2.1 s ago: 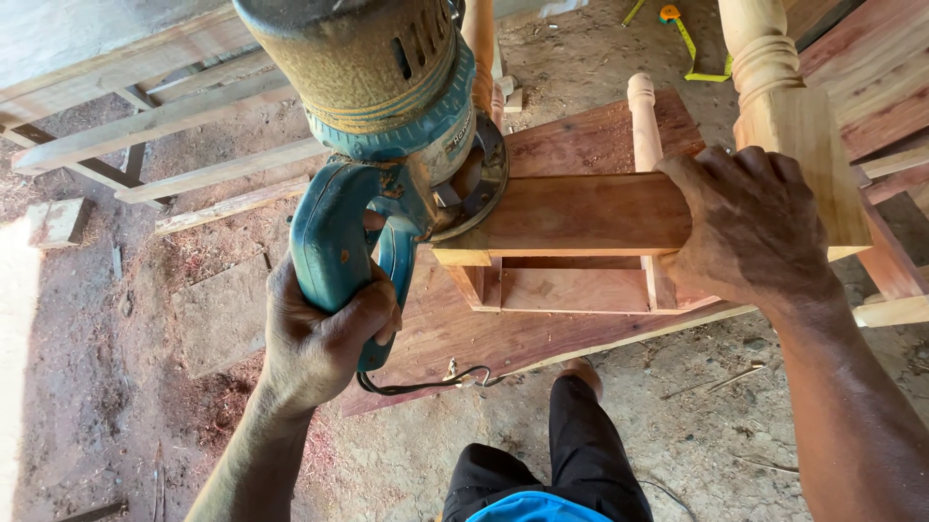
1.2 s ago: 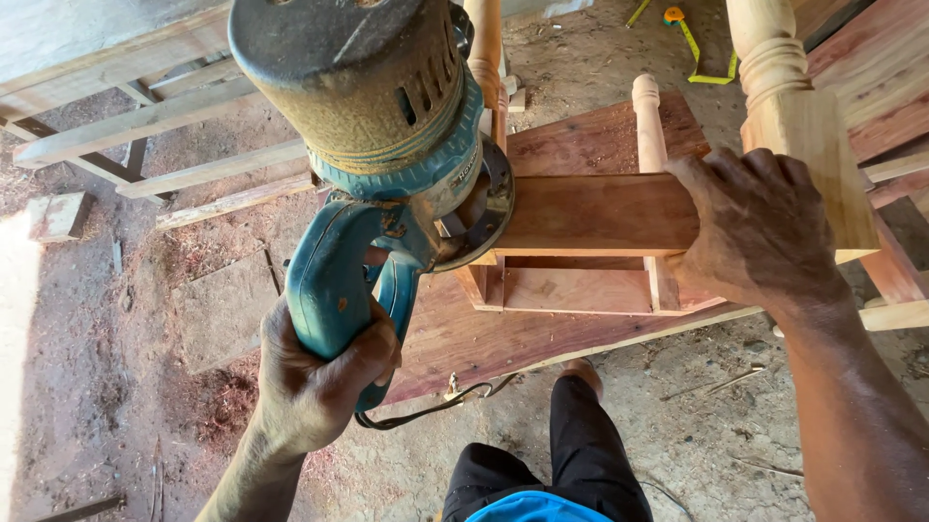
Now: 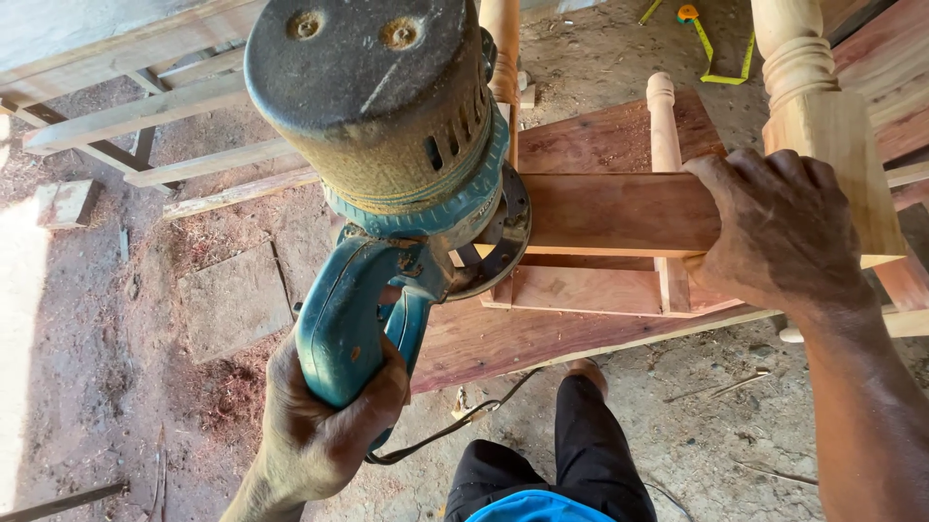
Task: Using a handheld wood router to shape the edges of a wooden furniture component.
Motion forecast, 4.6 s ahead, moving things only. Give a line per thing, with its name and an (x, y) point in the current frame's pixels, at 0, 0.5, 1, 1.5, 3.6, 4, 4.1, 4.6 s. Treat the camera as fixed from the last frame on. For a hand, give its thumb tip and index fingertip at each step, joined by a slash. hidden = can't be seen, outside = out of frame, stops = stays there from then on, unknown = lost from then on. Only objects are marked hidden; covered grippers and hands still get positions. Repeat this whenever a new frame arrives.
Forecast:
teal handheld wood router: (411, 215) (415, 227) (417, 233) (419, 232) hidden hidden hidden (161, 274)
wooden table frame with turned legs: (617, 213) (620, 213) (622, 211) (621, 209) (490, 191) (568, 155) (589, 188) (616, 243)
left hand: (394, 381)/(388, 292) (397, 392)/(389, 310) (399, 406)/(392, 320) (401, 404)/(393, 318) unknown
right hand: (719, 256)/(709, 171) (717, 250)/(709, 169) (719, 248)/(710, 168) (718, 250)/(711, 170) (624, 211)/(631, 110) (723, 253)/(754, 205) (727, 263)/(768, 236) (738, 301)/(777, 252)

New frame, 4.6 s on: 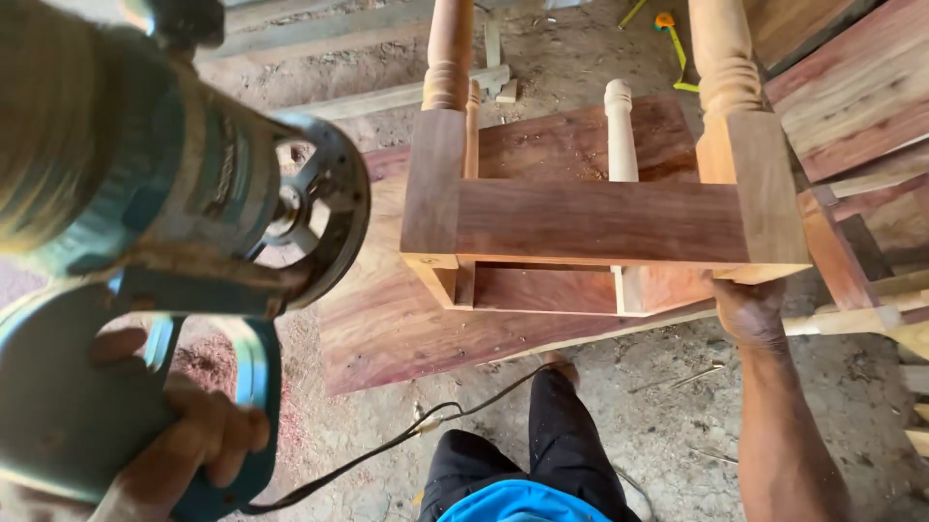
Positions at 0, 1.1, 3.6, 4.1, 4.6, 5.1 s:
teal handheld wood router: (152, 196) (442, 109) (403, 154) (390, 139) (430, 134) (450, 113)
wooden table frame with turned legs: (595, 220) (632, 209) hidden (597, 196) (602, 208) (609, 221)
left hand: (186, 421)/(133, 328) (370, 278)/(364, 179) (351, 220)/(360, 154) (336, 196)/(329, 221) (369, 194)/(382, 146) (388, 183)/(396, 135)
right hand: (707, 275)/(743, 228) outside unknown

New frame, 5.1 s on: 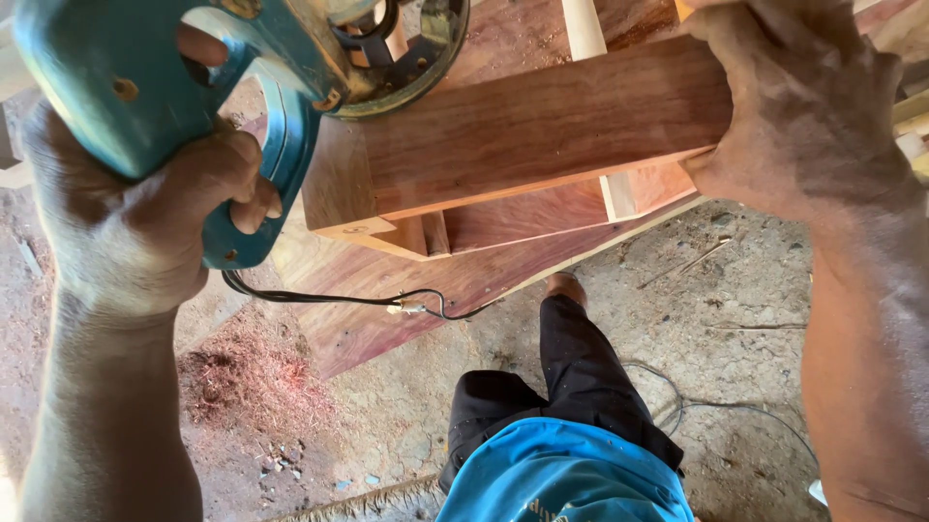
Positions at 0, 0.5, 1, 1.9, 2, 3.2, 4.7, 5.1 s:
teal handheld wood router: (276, 29) outside outside outside outside (314, 41) (314, 66) (317, 74)
wooden table frame with turned legs: (549, 130) (551, 145) (552, 154) (556, 147) (555, 149) (553, 136) (558, 128) (571, 122)
left hand: (231, 140)/(212, 74) (256, 165)/(247, 81) (262, 167)/(248, 90) (270, 192)/(257, 113) (270, 193)/(256, 114) (285, 235)/(268, 156) (282, 262)/(267, 176) (289, 265)/(273, 191)
right hand: (684, 141)/(698, 39) (701, 169)/(689, 52) (702, 174)/(697, 61) (708, 168)/(708, 50) (705, 168)/(706, 49) (698, 155)/(691, 45) (697, 159)/(690, 43) (673, 142)/(740, 11)

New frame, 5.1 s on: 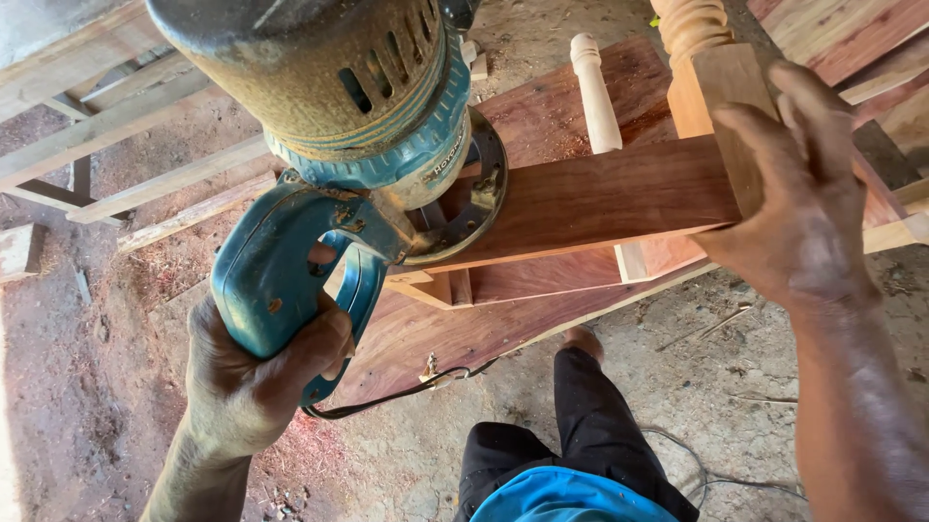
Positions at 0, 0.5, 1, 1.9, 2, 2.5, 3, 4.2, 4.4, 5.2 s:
teal handheld wood router: (369, 167) (363, 163) (392, 161) (438, 151) (441, 151) (455, 150) (519, 141) (645, 116) (599, 107) (513, 123)
wooden table frame with turned legs: (578, 197) (571, 197) (571, 203) (561, 207) (563, 210) (571, 215) (508, 252) (491, 219) (462, 218) (501, 241)
left hand: (334, 322)/(325, 260) (332, 320)/(324, 243) (349, 317)/(342, 242) (386, 307)/(381, 232) (387, 308)/(385, 234) (395, 310)/(386, 231) (407, 249)/(445, 221) (569, 291)/(575, 189) (484, 223)/(513, 201) (461, 288)/(461, 210)
right hand: (669, 216)/(720, 119) (671, 227)/(768, 133) (668, 219)/(713, 186) (609, 234)/(648, 187) (607, 235)/(642, 192) (605, 241)/(656, 175) (692, 223)/(662, 193) (668, 230)/(701, 186) (654, 223)/(640, 231) (577, 239)/(611, 198)

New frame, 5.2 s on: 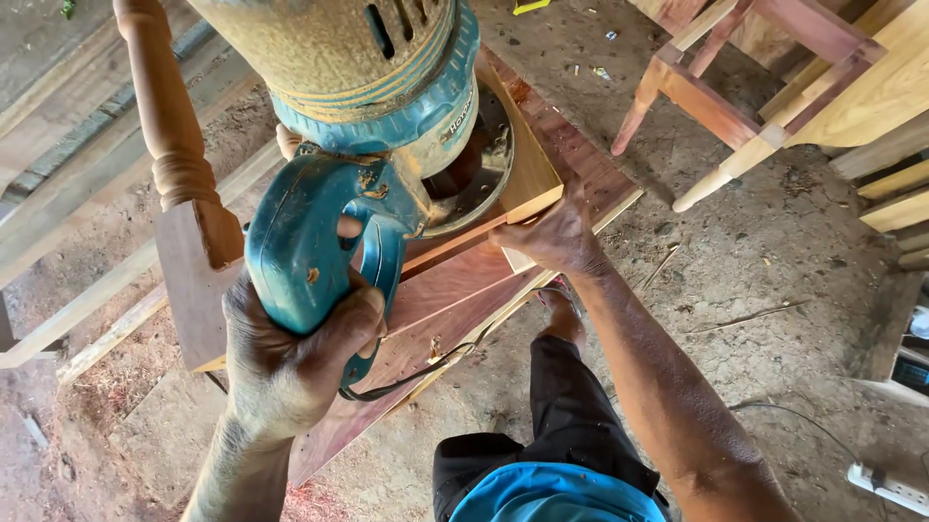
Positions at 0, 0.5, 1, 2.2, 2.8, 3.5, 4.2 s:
teal handheld wood router: (370, 138) (373, 135) (384, 133) (357, 139) (331, 140) (312, 130) (303, 110)
wooden table frame with turned legs: (428, 251) (429, 249) (432, 247) (416, 238) (386, 246) (382, 257) (379, 254)
left hand: (370, 300)/(348, 228) (372, 299)/(357, 228) (383, 298)/(358, 226) (363, 279)/(344, 215) (336, 299)/(312, 226) (320, 297)/(290, 226) (308, 272)/(285, 197)
right hand: (495, 230)/(516, 185) (486, 237)/(508, 184) (481, 241)/(499, 188) (460, 244)/(470, 207) (440, 252)/(453, 189) (435, 268)/(465, 160) (436, 264)/(467, 152)

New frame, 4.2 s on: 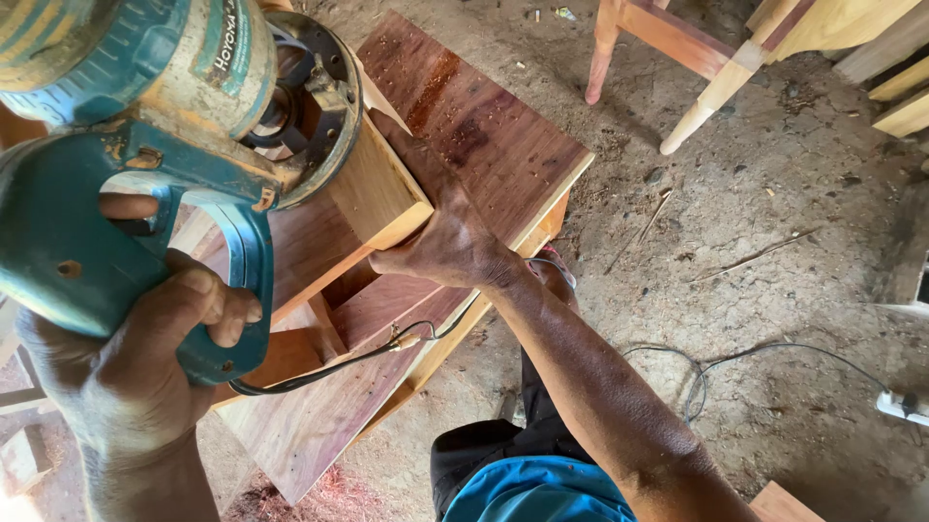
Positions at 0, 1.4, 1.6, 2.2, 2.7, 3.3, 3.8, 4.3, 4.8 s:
teal handheld wood router: (133, 109) (150, 64) (139, 64) (143, 68) (168, 86) (213, 105) (213, 112) (226, 119) (227, 126)
wooden table frame with turned legs: (305, 254) (317, 237) (313, 241) (323, 237) (336, 229) (349, 234) (354, 239) (364, 243) (366, 246)
left hand: (188, 286)/(139, 209) (211, 245)/(160, 169) (210, 248)/(158, 166) (222, 246)/(169, 171) (239, 260)/(194, 190) (253, 287)/(211, 210) (259, 290)/(221, 214) (266, 296)/(225, 220) (263, 300)/(223, 221)
right hand: (372, 254)/(381, 129) (387, 246)/(392, 156) (385, 248)/(393, 140) (389, 248)/(399, 151) (390, 239)/(402, 179) (386, 225)/(388, 155) (396, 224)/(400, 166) (409, 221)/(425, 151) (424, 220)/(444, 142)

